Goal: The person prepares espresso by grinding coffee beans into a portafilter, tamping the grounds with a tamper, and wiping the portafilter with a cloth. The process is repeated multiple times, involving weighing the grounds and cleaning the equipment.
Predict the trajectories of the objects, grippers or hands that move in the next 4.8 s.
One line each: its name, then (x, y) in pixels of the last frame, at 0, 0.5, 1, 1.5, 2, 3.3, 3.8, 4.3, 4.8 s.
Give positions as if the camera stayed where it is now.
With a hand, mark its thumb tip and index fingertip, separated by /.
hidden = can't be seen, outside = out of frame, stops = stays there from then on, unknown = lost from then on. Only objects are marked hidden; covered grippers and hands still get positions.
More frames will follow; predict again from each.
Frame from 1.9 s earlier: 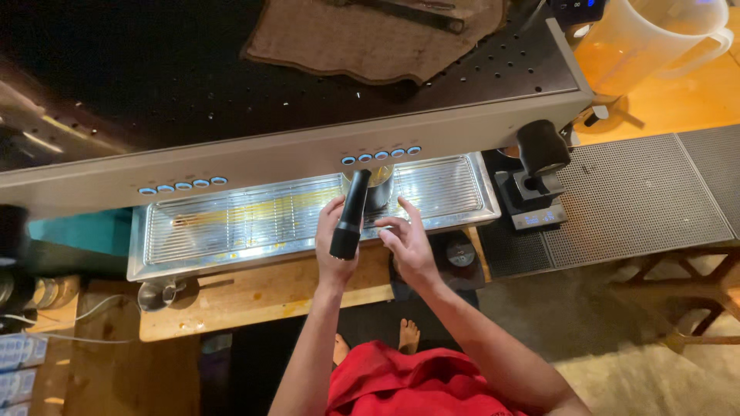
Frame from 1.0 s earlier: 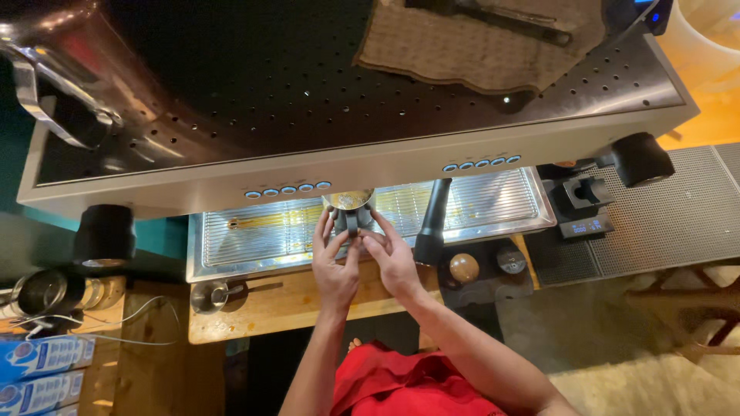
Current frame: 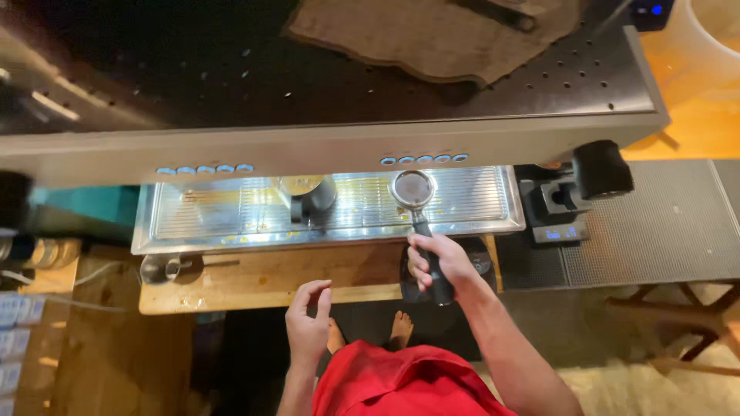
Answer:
spouted portafilter with black handle: (422, 229) (222, 382) outside outside outside outside outside outside outside
left hand: (325, 292)/(331, 285) outside outside outside outside outside outside outside outside
right hand: (412, 238)/(415, 250) (235, 388)/(239, 393) outside outside outside outside outside outside outside

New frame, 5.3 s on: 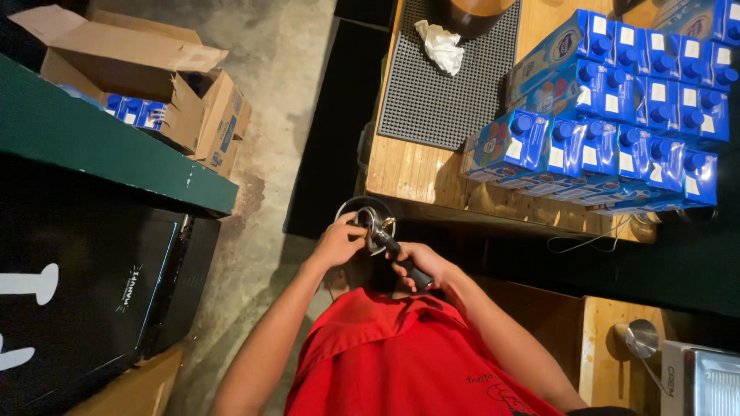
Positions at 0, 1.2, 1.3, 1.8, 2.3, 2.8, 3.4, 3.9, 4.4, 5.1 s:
spouted portafilter with black handle: (388, 244) (396, 234) (396, 238) (385, 241) (389, 254) (517, 398) outside outside outside outside
brown and yellow cloth: (360, 228) (364, 222) (367, 229) (326, 233) (347, 229) (347, 229) hidden hidden hidden hidden
left hand: (365, 241)/(369, 235) (364, 247)/(366, 237) (366, 245)/(373, 234) (319, 225)/(319, 227) (305, 233)/(304, 226) (487, 339)/(496, 332) outside outside outside outside
right hand: (396, 258)/(386, 256) (406, 262)/(396, 252) (404, 264)/(394, 252) (391, 265)/(391, 234) (385, 276)/(390, 266) (499, 405)/(496, 399) outside outside outside outside

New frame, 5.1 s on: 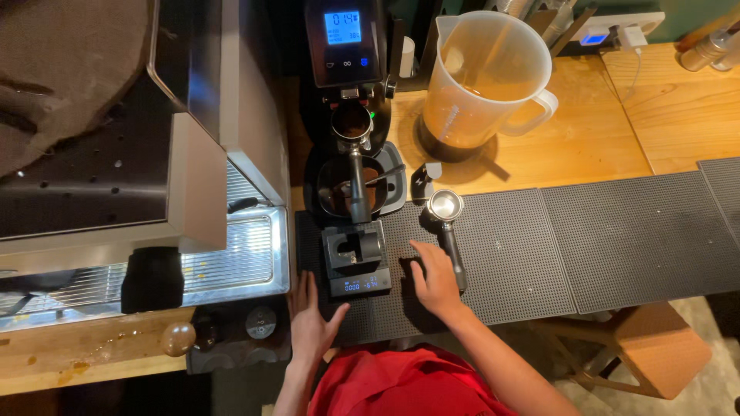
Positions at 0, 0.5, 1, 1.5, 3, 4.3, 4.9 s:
portafilter with black handle: (355, 158) (355, 158) (355, 158) (354, 158) (372, 245) stops
black dosing ring with silver rim: (351, 121) (351, 121) (351, 121) (349, 120) (345, 248) stops
right hand: (414, 263)/(411, 243) (393, 267)/(393, 244) (391, 261)/(392, 244) (350, 170)/(343, 178) (375, 226)/(380, 218) (383, 167)/(379, 168) (383, 165)/(380, 170)

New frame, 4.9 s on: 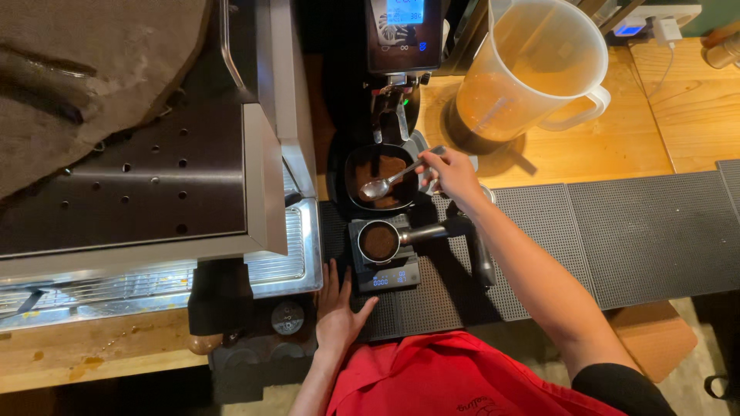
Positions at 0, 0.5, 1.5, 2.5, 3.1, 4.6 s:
portafilter with black handle: (408, 236) (408, 236) (362, 343) (304, 372) (305, 368) (306, 366)
black dosing ring with silver rim: (378, 240) (378, 240) (344, 307) (345, 327) (352, 310) (352, 310)
round black coffee distributor: (288, 317) (288, 317) (288, 317) (288, 317) (273, 335) (289, 319)
left hand: (377, 298)/(349, 269) (377, 301)/(351, 270) (286, 383)/(292, 357) (341, 363)/(349, 310) (277, 360)/(285, 313) (293, 346)/(296, 308)
right hand: (425, 154)/(420, 159) (427, 159)/(426, 157) (353, 378)/(356, 404) (295, 404)/outside (301, 402)/outside (296, 403)/(295, 412)

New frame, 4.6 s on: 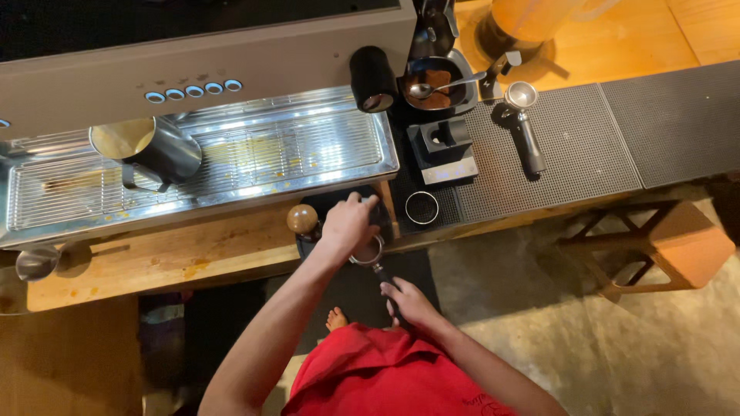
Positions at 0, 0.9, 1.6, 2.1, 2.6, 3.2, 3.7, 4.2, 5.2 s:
portafilter with black handle: (379, 270) (370, 276) (368, 284) (365, 282) (370, 274) (390, 263) (243, 302) (111, 278) (40, 195)
tamper with wooden handle: (303, 220) (303, 233) (346, 244) (349, 247) (345, 231) (312, 228) stops
left hand: (376, 233)/(375, 202) (372, 290)/(384, 303) (367, 290)/(380, 298) (366, 289)/(379, 302) (372, 287)/(382, 288) (396, 266)/(400, 267) (209, 358)/(206, 344) outside outside
right hand: (382, 287)/(381, 297) (301, 235)/(290, 226) (301, 253)/(328, 225) (342, 282)/(322, 233) (334, 245)/(344, 228) (395, 264)/(399, 276) (256, 310)/(269, 317) (117, 298)/(117, 305) outside/(43, 158)

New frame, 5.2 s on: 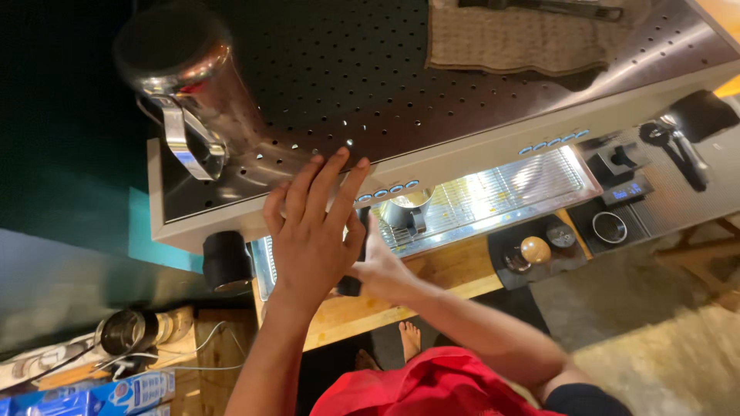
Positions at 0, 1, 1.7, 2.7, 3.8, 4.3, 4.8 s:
steel pitcher: (407, 211) (384, 218) (439, 225) hidden hidden hidden hidden
spouted portafilter with black handle: (682, 148) (682, 148) (682, 148) (682, 148) (673, 141) (635, 157) (635, 156)
black dosing ring with silver rim: (609, 228) (609, 228) (609, 228) (609, 228) (604, 233) (624, 159) (615, 161)
left hand: (343, 207)/(367, 163) (331, 227)/(365, 159) (549, 327)/(561, 318) outside (628, 241)/(606, 210) (657, 166)/(632, 134) (647, 197)/(597, 168)
right hand: (345, 252)/(355, 210) (378, 240)/(400, 204) (594, 296)/(553, 325) outside (709, 141)/(694, 134) (661, 152)/(658, 137) (668, 199)/(660, 177)

